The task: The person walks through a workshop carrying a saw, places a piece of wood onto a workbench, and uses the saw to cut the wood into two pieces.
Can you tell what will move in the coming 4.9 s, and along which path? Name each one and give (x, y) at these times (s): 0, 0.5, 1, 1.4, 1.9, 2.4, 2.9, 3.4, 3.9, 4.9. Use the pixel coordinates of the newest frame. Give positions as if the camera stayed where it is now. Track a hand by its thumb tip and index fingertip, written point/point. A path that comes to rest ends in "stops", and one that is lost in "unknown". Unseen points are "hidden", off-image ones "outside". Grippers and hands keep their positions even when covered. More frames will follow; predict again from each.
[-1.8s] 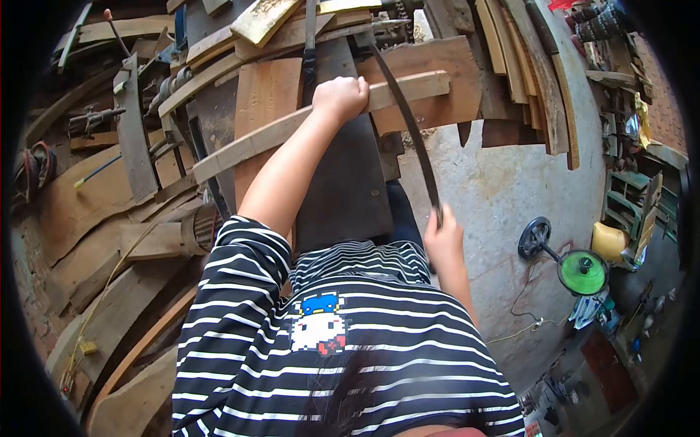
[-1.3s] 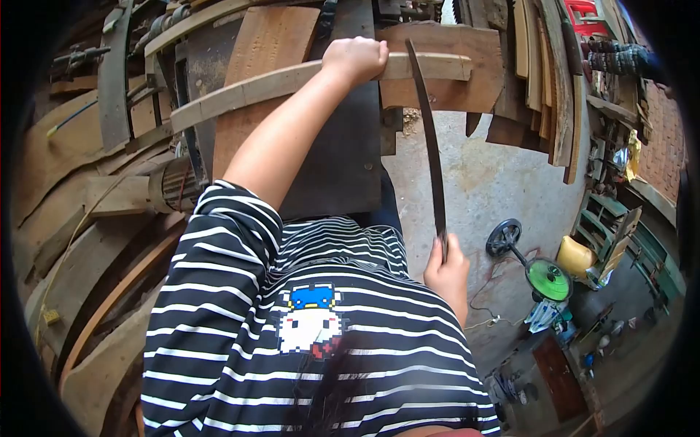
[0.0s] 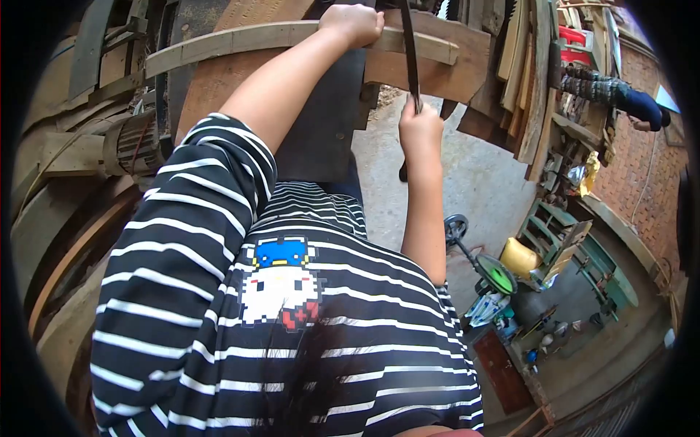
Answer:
hand saw with long dark blade: (412, 68) (413, 74) (408, 73) (397, 128) (389, 128) (395, 125) (394, 117) (392, 110) (389, 117) (413, 106)
curved wooden strip with marks: (301, 33) (302, 33) (306, 34) (311, 34) (311, 29) (307, 31) (302, 30) (304, 29) (310, 28) (327, 31)
left hand: (381, 17)/(364, 27) (382, 17)/(366, 30) (384, 17)/(365, 29) (380, 14)/(360, 27) (375, 9)/(355, 21) (375, 9)/(355, 23) (373, 8)/(355, 21) (373, 8)/(355, 20) (373, 6)/(353, 17) (384, 19)/(366, 25)
right hand: (409, 107)/(410, 120) (411, 129)/(409, 144) (406, 133)/(404, 145) (390, 187)/(386, 193) (384, 190)/(384, 192) (392, 187)/(392, 189) (388, 175)/(388, 177) (381, 175)/(381, 180) (384, 190)/(383, 190) (402, 170)/(401, 168)

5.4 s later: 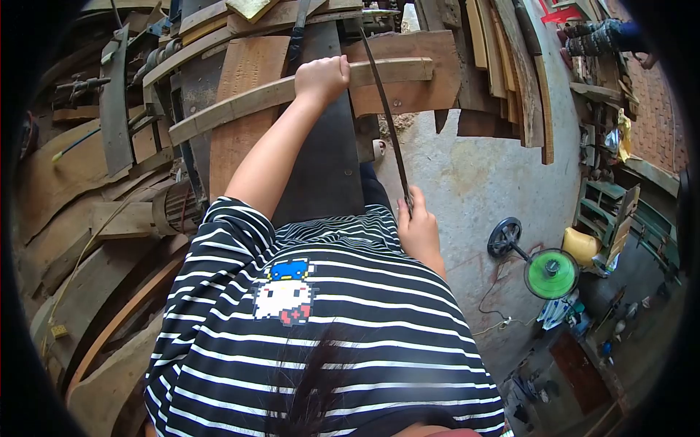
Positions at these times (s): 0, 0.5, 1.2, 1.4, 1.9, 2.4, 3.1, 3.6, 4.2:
hand saw with long dark blade: (392, 131) (387, 112) (391, 118) (398, 149) (397, 131) (392, 122) (395, 145) (399, 151) (385, 116)
right hand: (401, 202)/(409, 189) (394, 185)/(400, 181) (402, 167)/(404, 164) (412, 220)/(417, 215) (408, 203)/(410, 201) (400, 185)/(403, 181) (399, 206)/(403, 195) (400, 207)/(405, 197) (392, 169)/(395, 165)

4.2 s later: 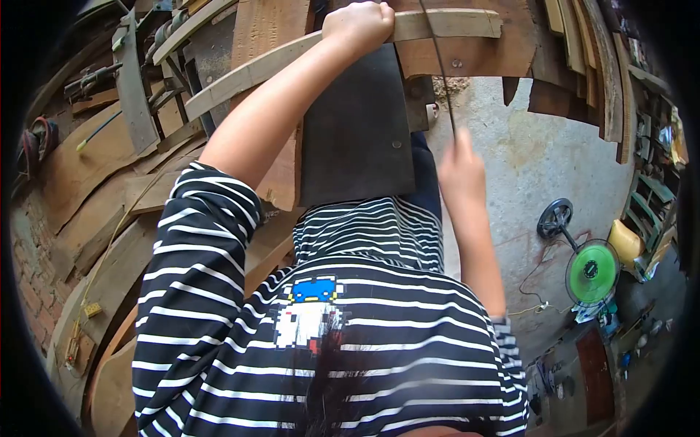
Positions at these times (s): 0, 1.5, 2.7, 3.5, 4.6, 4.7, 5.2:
hand saw with long dark blade: (444, 79) (456, 111) (433, 53) (476, 86) (474, 93) (453, 88) (458, 90)
curved wooden strip with marks: (334, 38) (328, 43) (327, 38) (326, 40) (335, 69) stops
left hand: (385, 4)/(372, 20) (382, 4)/(375, 21) (382, 4)/(376, 20) (378, 7)/(375, 17) (387, 62)/(400, 42) stops
right hand: (452, 147)/(455, 142) (455, 198)/(458, 194) (445, 119)/(450, 111) (473, 176)/(475, 181) (474, 178)/(478, 170) (469, 175)/(471, 170) (468, 172)/(470, 166)

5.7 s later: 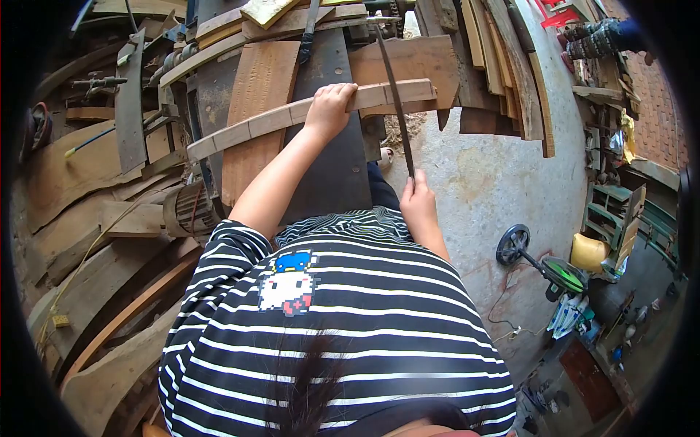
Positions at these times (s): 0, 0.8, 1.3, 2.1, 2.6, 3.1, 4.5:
hand saw with long dark blade: (399, 111) (427, 119) (422, 100) (395, 126) (392, 140) (390, 122) (392, 128)
curved wooden strip with marks: (307, 108) (312, 90) (313, 90) (314, 92) (314, 91) (313, 90) (328, 84)
left hand: (344, 105)/(354, 86) (366, 78)/(352, 77) (365, 98)/(356, 81) (364, 95)/(357, 85) (364, 94)/(359, 82) (364, 93)/(357, 81) (364, 50)/(353, 51)
right hand: (412, 178)/(413, 175) (423, 179)/(424, 175) (424, 175)/(425, 175) (403, 199)/(408, 193) (396, 192)/(404, 183) stops

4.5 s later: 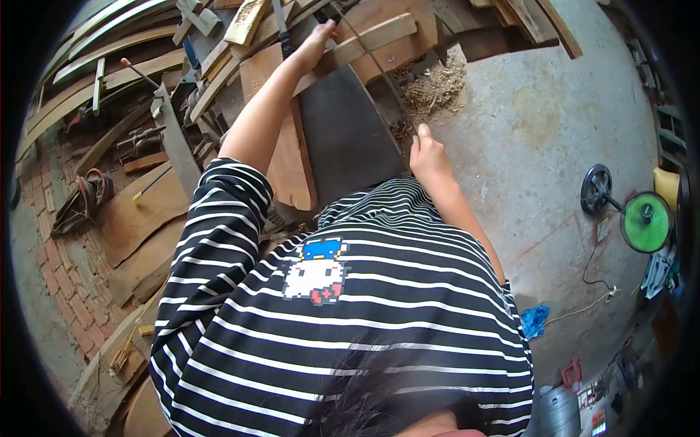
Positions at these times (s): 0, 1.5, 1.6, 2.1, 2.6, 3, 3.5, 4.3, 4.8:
hand saw with long dark blade: (388, 82) (391, 80) (390, 81) (389, 80) (409, 112) (376, 60) (376, 58) (418, 114) (405, 106)
right hand: (415, 139)/(421, 132) (418, 141)/(422, 139) (418, 142)/(421, 139) (417, 142)/(420, 139) (438, 184)/(441, 175) (400, 114)/(405, 109) (396, 105)/(401, 96) (431, 180)/(436, 170) (419, 166)/(424, 154)

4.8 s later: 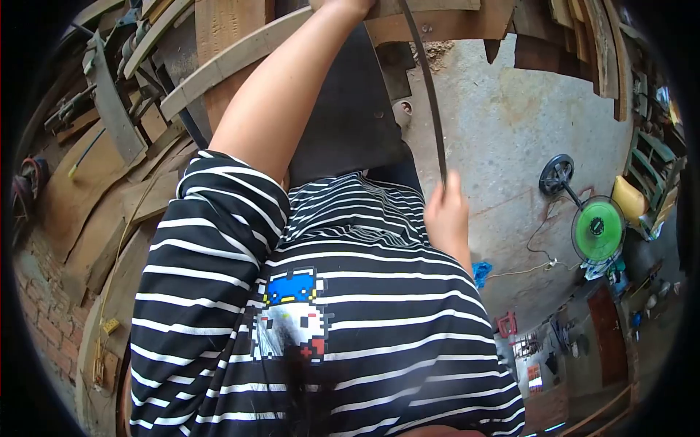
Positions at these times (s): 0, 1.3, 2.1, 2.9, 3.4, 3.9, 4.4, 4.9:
hand saw with long dark blade: (432, 96) (431, 65) (415, 43) (406, 28) (414, 44) (414, 35) (437, 103) (534, 148)
curved wooden strip with marks: (311, 16) (286, 20) (284, 25) (284, 25) (286, 22) (285, 24) (283, 22) (279, 26)
left hand: outside outside outside outside outside outside outside (349, 6)/outside
right hand: (435, 176)/(442, 162) (446, 119)/(448, 110) (429, 142)/(433, 136) (423, 118)/(425, 110) (427, 137)/(431, 128) (426, 126)/(430, 114) (445, 201)/(446, 200) (471, 221)/(468, 221)

